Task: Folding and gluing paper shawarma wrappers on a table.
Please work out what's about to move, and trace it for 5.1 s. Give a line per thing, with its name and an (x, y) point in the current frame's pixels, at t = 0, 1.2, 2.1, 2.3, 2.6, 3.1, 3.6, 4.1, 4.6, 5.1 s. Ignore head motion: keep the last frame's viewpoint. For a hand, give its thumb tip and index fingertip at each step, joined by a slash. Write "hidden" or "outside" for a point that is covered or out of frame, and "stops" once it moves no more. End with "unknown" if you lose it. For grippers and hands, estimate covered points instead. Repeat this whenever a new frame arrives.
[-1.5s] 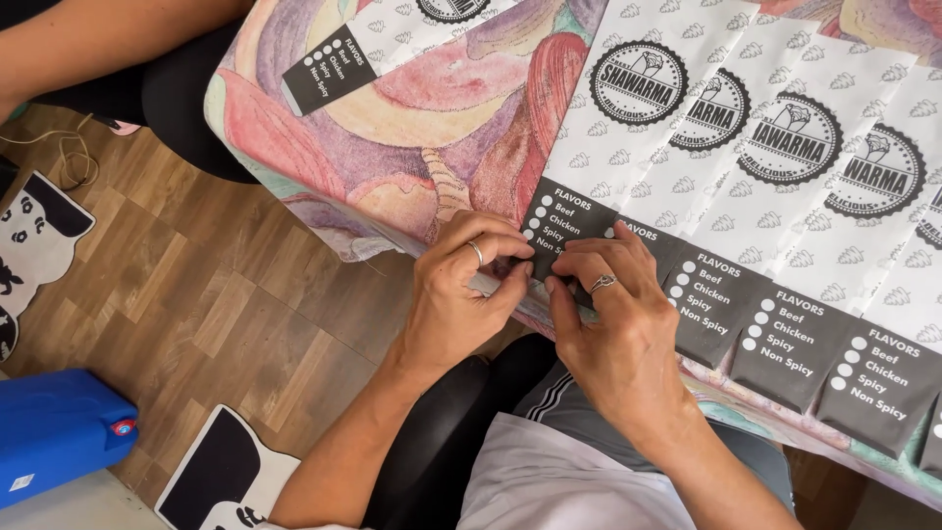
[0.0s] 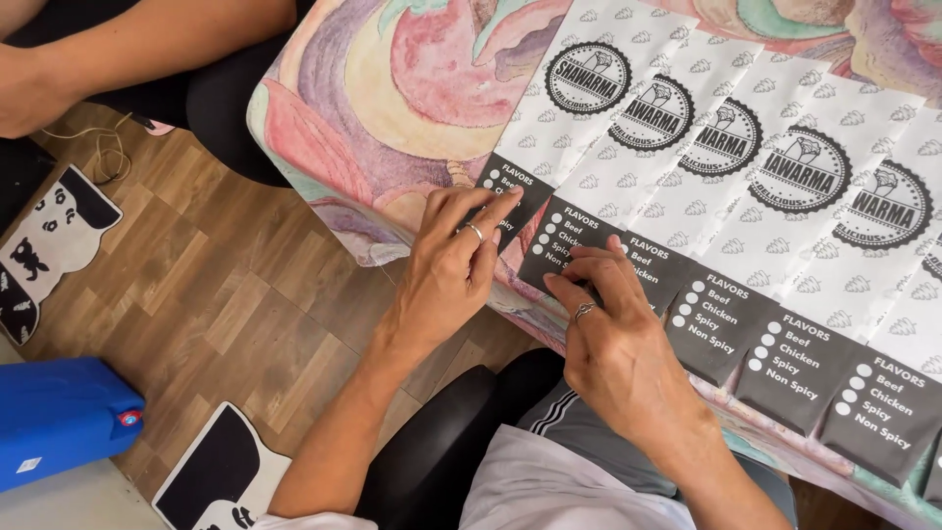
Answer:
black and white paper shawarma wrapper: (565, 124) (540, 132) stops
left hand: (484, 228)/(518, 190) (459, 256)/(458, 242) (455, 240)/(454, 228) (439, 231)/(455, 219) (465, 251)/(458, 223) (542, 279)/(526, 225) (572, 325)/(558, 295) outside outside outside
right hand: (586, 302)/(550, 277) (475, 267)/(488, 265) (503, 266)/(499, 251) (500, 264)/(488, 248) (573, 282)/(571, 255) (595, 320)/(611, 312) (867, 447)/(893, 435) outside outside outside

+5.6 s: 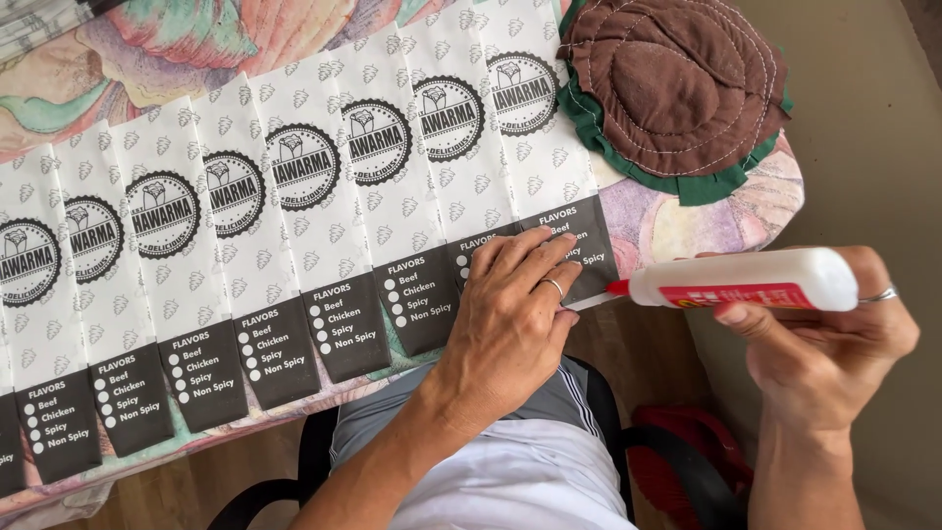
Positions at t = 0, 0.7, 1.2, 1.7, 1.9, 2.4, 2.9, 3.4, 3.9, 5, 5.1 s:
white glue bottle with red label and nozzle: (740, 281) (735, 279) (782, 283) (720, 282) (729, 278) (797, 274) (645, 299) (610, 301) (622, 297) (594, 299) (633, 293)
left hand: (571, 306)/(575, 268) (587, 314)/(575, 272) (581, 288)/(572, 270) (548, 275)/(574, 266) (548, 273)/(573, 267) (547, 267)/(578, 252) (509, 325)/(501, 294) (502, 342)/(500, 291) (511, 330)/(498, 292) (467, 298)/(497, 288) (467, 297)/(497, 288)
right hand: (714, 314)/(784, 287) (716, 313)/(788, 289) (764, 312)/(844, 289) (705, 309)/(776, 300) (712, 308)/(792, 290) (788, 300)/(835, 280) (654, 326)/(728, 313) (626, 329)/(691, 301) (642, 324)/(709, 283) (615, 321)/(668, 286) (651, 314)/(711, 286)

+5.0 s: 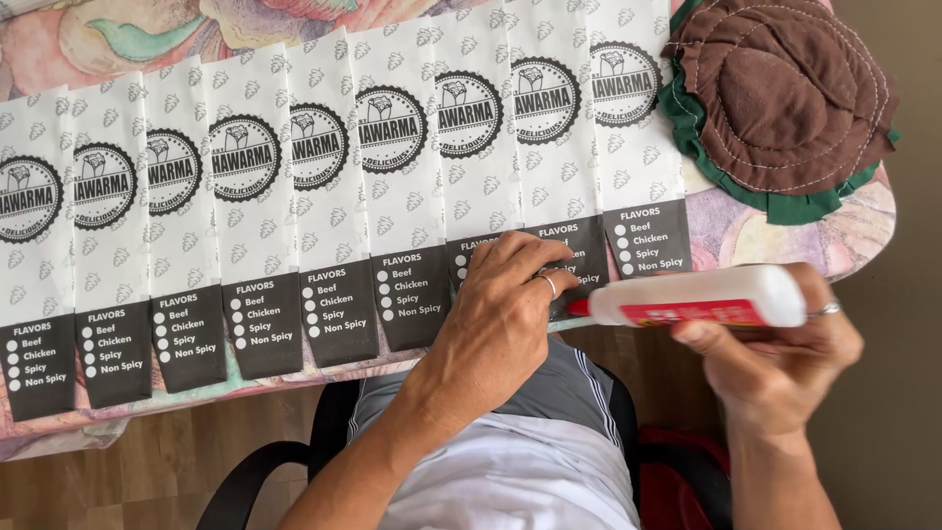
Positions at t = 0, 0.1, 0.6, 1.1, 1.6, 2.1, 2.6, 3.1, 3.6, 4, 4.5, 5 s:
white glue bottle with red label and nozzle: (695, 299) (733, 299) (673, 305) (578, 309) (579, 310) (619, 309) (641, 305) (681, 297) (572, 304) (488, 312) (499, 312) (542, 311)
left hand: (541, 284)/(572, 278) (541, 283)/(572, 278) (490, 319)/(487, 297) (489, 347)/(488, 301) (496, 351)/(485, 302) (479, 306)/(486, 302) (458, 306)/(484, 301) (455, 305)/(483, 293) (409, 334)/(402, 313) (410, 353)/(403, 310) (420, 356)/(401, 313) (394, 327)/(403, 313)
right hand: (685, 329)/(748, 300) (723, 327)/(792, 307) (666, 336)/(761, 285) (582, 344)/(660, 329) (585, 343)/(657, 325) (606, 337)/(669, 320) (629, 330)/(713, 310) (680, 324)/(764, 312) (571, 333)/(645, 317) (500, 345)/(549, 321) (508, 341)/(543, 322) (540, 340)/(601, 315)

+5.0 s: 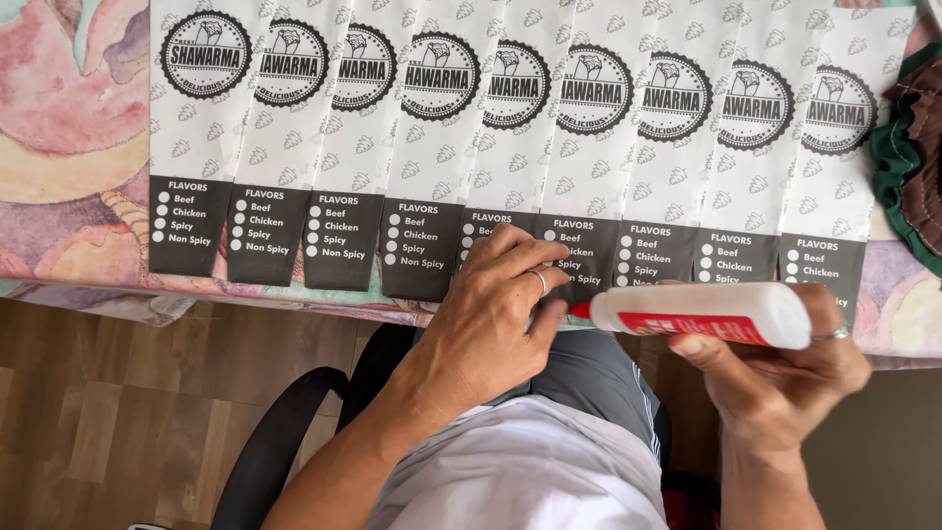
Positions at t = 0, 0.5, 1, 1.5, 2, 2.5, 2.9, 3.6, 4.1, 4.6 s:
white glue bottle with red label and nozzle: (696, 314) (724, 314) (757, 314) (626, 292) (637, 290) (635, 279) (614, 288) (582, 283) (628, 276) (482, 259)
left hand: (555, 288)/(566, 277) (536, 281)/(566, 275) (538, 276)/(568, 274) (487, 299)/(489, 274) (468, 307)/(489, 270) (488, 300)/(488, 270) (472, 295)/(490, 275) (452, 287)/(487, 272) (409, 273)/(413, 262) (377, 311)/(408, 266)
right hand: (684, 341)/(770, 333) (709, 338)/(803, 336) (748, 339)/(849, 336) (620, 321)/(679, 322) (624, 315)/(676, 316) (634, 310)/(737, 305) (598, 312)/(658, 297) (580, 311)/(639, 304) (614, 299)/(685, 274) (475, 285)/(514, 263)

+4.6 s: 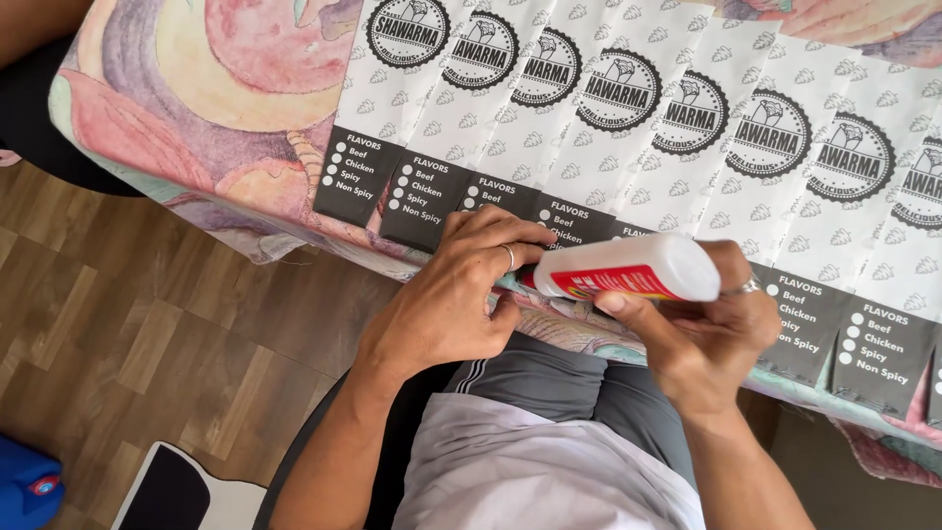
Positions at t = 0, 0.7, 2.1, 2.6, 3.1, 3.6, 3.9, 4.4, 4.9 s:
white glue bottle with red label and nozzle: (623, 271) (655, 276) (738, 304) (598, 249) (540, 234) (532, 230) (603, 250) (583, 253) (552, 236)
left hand: (508, 296)/(552, 261) (535, 291)/(551, 265) (507, 263)/(549, 257) (464, 262)/(481, 237) (446, 276)/(472, 221) (436, 280)/(446, 190) (451, 259)/(440, 192) (442, 260)/(443, 193) (420, 239)/(448, 193)
right hand: (610, 294)/(655, 283) (645, 304)/(713, 316) (720, 325)/(801, 309) (582, 277)/(637, 255) (529, 260)/(574, 240) (522, 257)/(561, 236) (591, 276)/(645, 273) (570, 277)/(617, 259) (540, 262)/(588, 255)

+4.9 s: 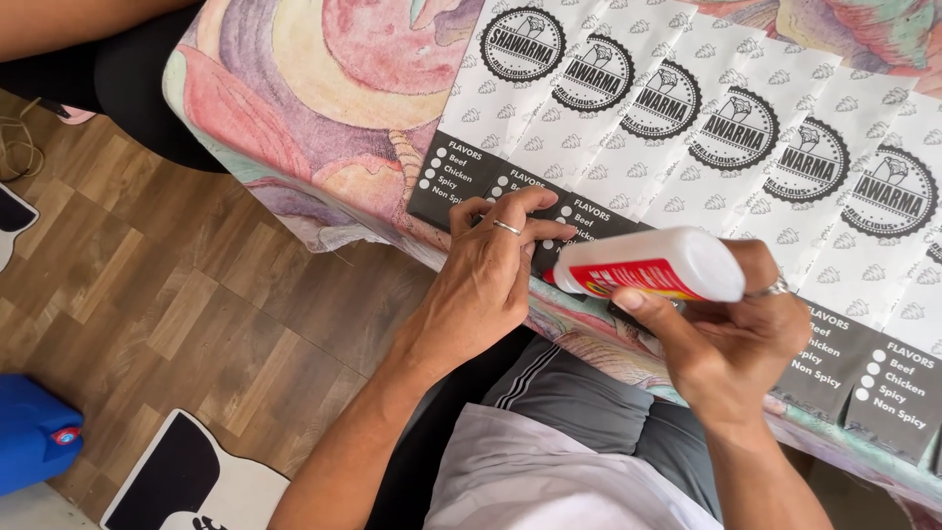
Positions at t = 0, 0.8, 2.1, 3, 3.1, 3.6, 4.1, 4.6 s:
white glue bottle with red label and nozzle: (645, 266) (632, 243) (626, 231) (555, 206) (569, 215) (613, 205) (492, 163) (511, 172)
left hand: (514, 252)/(556, 211) (486, 253)/(494, 166) (488, 254)/(474, 168) (451, 230)/(478, 166) (454, 231)/(481, 168) (424, 191)/(404, 134) (415, 225)/(386, 127) (419, 227)/(385, 128)
right hand: (629, 291)/(682, 290) (610, 269)/(679, 251) (606, 259)/(662, 239) (538, 232)/(592, 224) (554, 238)/(602, 246) (588, 227)/(663, 222) (467, 189)/(520, 178) (488, 196)/(535, 187)

